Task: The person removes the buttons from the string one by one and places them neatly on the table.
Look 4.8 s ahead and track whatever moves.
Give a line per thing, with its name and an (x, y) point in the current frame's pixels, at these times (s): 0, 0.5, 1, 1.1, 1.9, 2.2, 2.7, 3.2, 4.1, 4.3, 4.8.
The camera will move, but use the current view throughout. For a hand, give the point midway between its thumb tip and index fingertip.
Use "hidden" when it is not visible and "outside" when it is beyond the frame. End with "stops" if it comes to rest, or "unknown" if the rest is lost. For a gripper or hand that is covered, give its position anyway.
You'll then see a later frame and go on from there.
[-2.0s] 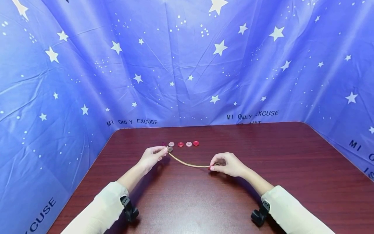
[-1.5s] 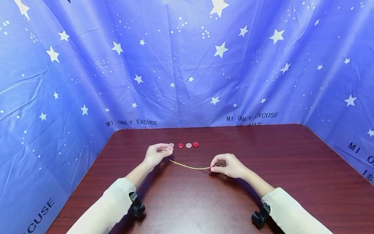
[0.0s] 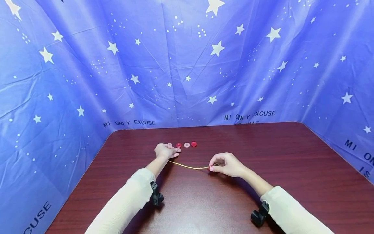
yellow string: (192, 168) (191, 167) (192, 168) (193, 168) (199, 173) (202, 171) (201, 172) (201, 172) (199, 167) (199, 166) (200, 162)
red button: (210, 168) (210, 167) (208, 167) (207, 167) (206, 165) (204, 161) (204, 160) (204, 162) (197, 160) stops
left hand: (179, 149) (177, 151) (183, 156) (185, 157) (208, 169) (210, 167) (211, 164) (208, 162) (200, 160) stops
right hand: (213, 170) (213, 169) (212, 168) (211, 168) (209, 163) (208, 162) (208, 161) (208, 161) (209, 162) (210, 162) (210, 164)

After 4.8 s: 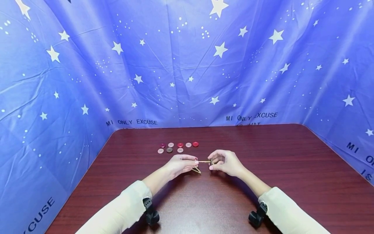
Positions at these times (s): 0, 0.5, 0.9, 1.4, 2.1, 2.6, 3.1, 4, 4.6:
yellow string: (202, 162) (199, 162) (197, 162) (195, 161) (194, 161) (193, 160) (192, 160) stops
red button: (196, 161) (191, 160) (187, 161) (184, 160) (179, 160) (175, 158) (170, 158) (164, 158) (161, 156)
brown button: (210, 162) (212, 162) (213, 161) (213, 161) (214, 162) (216, 161) (217, 161) stops
left hand: (200, 161) (194, 162) (190, 162) (188, 162) (182, 161) (177, 160) (172, 160) (166, 159) (162, 157)
right hand: (212, 164) (213, 165) (214, 164) (215, 164) (216, 164) (217, 164) (218, 164) stops

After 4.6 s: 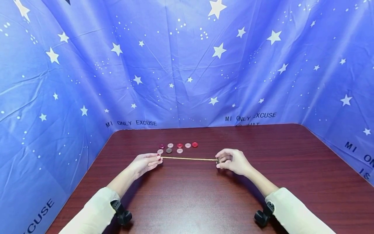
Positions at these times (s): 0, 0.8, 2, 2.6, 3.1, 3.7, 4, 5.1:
yellow string: (190, 159) (193, 166) (195, 166) (196, 166) (195, 165) (197, 166) (198, 166) (204, 168)
red button: (160, 157) (161, 155) (185, 150) stops
left hand: (162, 157) (164, 154) (187, 148) (189, 151) (188, 151) (191, 155) (199, 157) (214, 161)

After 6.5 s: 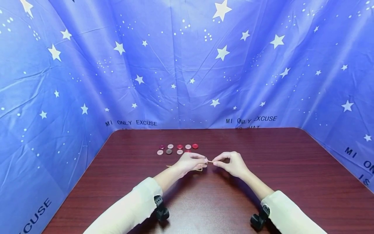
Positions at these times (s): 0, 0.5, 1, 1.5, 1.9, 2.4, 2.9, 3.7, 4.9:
brown button: (206, 161) (203, 161) (200, 160) (196, 159) (191, 158) (187, 157) (184, 157) (181, 155) (180, 155)
left hand: (210, 161) (206, 160) (203, 160) (199, 159) (194, 158) (189, 158) (187, 158) (184, 155) (181, 155)
right hand: (216, 163) (218, 165) (219, 165) (222, 164) (224, 164) (227, 164) (230, 164) (236, 163) (237, 162)

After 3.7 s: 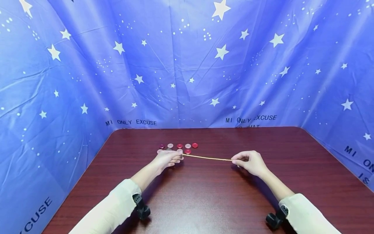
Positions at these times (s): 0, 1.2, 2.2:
brown button: (181, 155) (179, 154) (195, 152)
left hand: (184, 154) (181, 154) (196, 151)

